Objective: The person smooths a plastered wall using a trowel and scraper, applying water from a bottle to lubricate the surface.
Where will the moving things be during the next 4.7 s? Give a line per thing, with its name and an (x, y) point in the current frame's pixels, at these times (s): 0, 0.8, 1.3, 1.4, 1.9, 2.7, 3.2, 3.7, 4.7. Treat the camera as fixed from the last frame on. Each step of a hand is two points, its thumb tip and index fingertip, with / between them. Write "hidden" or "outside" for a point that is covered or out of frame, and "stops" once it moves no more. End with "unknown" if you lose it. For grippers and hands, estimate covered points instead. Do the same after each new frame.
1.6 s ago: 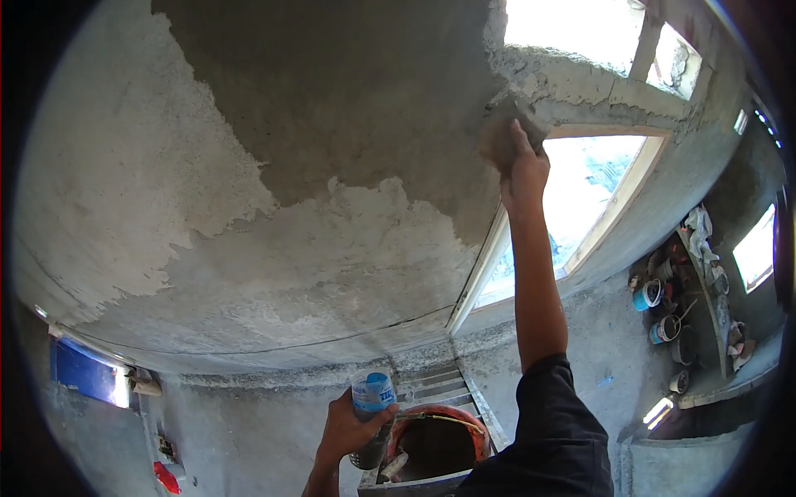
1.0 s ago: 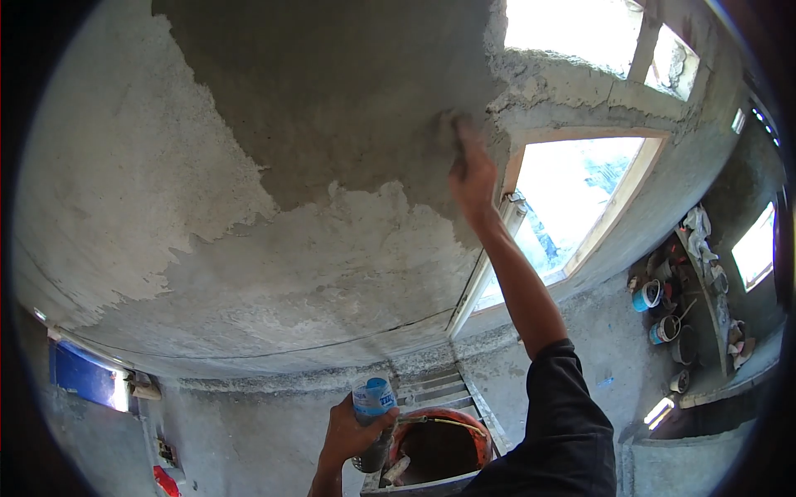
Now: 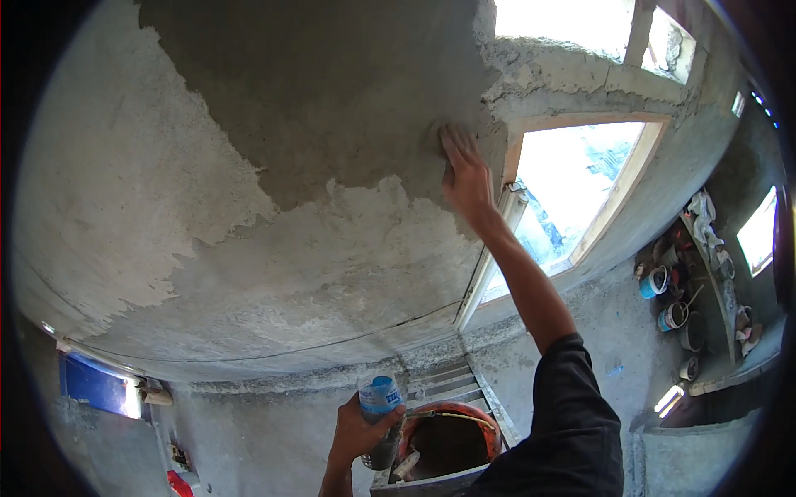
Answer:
clear plastic water bottle with blue label: (378, 422) (376, 424) (376, 424) (378, 423) (388, 441) (417, 452) (420, 437) (387, 444) (398, 462)
flat cement-coated smoothing pad: (453, 147) (452, 93) (461, 79) (454, 131) (477, 379) (485, 418) (546, 391) (542, 396) (531, 410)
right hand: (460, 162)/(448, 127) (463, 111)/(456, 75) (474, 95)/(465, 60) (456, 153)/(442, 119) (477, 378)/(472, 371) (489, 411)/(482, 404) (546, 387)/(547, 378) (607, 391)/(609, 384) (545, 404)/(539, 401)

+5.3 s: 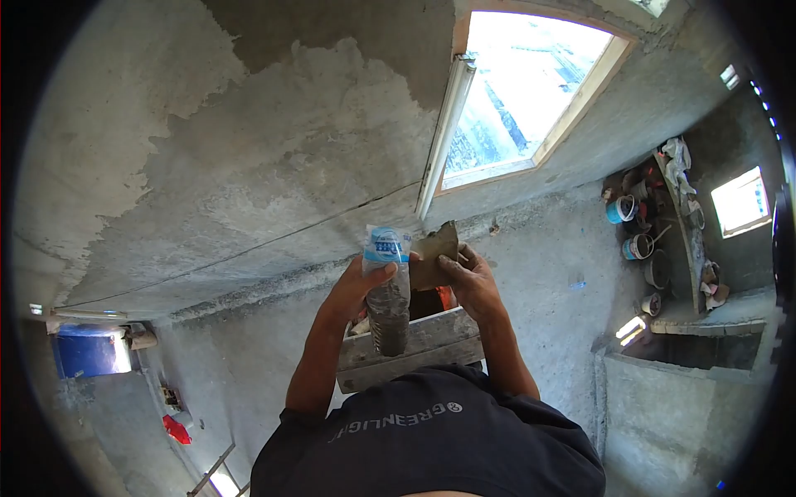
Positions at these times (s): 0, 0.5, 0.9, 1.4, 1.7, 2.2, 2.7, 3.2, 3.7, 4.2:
clear plastic water bottle with blue label: (387, 290) (374, 298) stops
flat cement-coated smoothing pad: (433, 257) (428, 270) (425, 272) (430, 285) (430, 282) (430, 280) (424, 285) stops
left hand: (397, 270)/(407, 256) (381, 288)/(397, 262) (392, 313)/(398, 273) (383, 318)/(400, 278) (382, 310)/(401, 272) (383, 304)/(402, 272) stops
right hand: (446, 256)/(444, 247) (450, 267)/(444, 254) (440, 277)/(443, 247) (442, 276)/(436, 264) (443, 266)/(440, 262) (448, 254)/(443, 254) (433, 274)/(429, 264) (443, 274)/(442, 265) stops

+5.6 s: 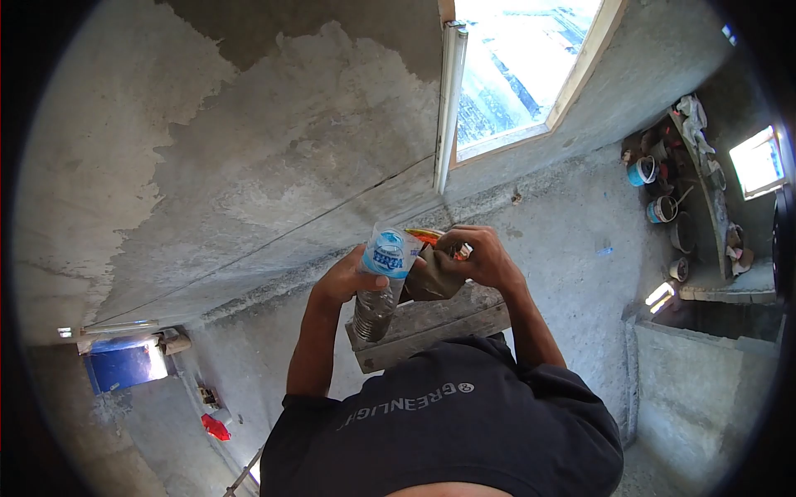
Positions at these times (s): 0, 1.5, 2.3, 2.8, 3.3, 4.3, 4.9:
clear plastic water bottle with blue label: (382, 281) (377, 284) (372, 285) (373, 284) (362, 279) (385, 252) (360, 233)
flat cement-coated smoothing pad: (434, 272) (435, 273) (432, 269) (435, 266) (420, 259) (423, 210) (438, 97)
left hand: (387, 286)/(410, 256) (378, 284)/(405, 249) (371, 283)/(401, 255) (370, 283)/(402, 256) (355, 281)/(392, 247) (375, 227)/(392, 201) (369, 221)/(368, 214)
right hand: (445, 256)/(440, 246) (454, 261)/(447, 257) (453, 238)/(447, 237) (454, 251)/(449, 246) (568, 256)/(580, 254) (468, 206)/(430, 196) (445, 94)/(437, 81)

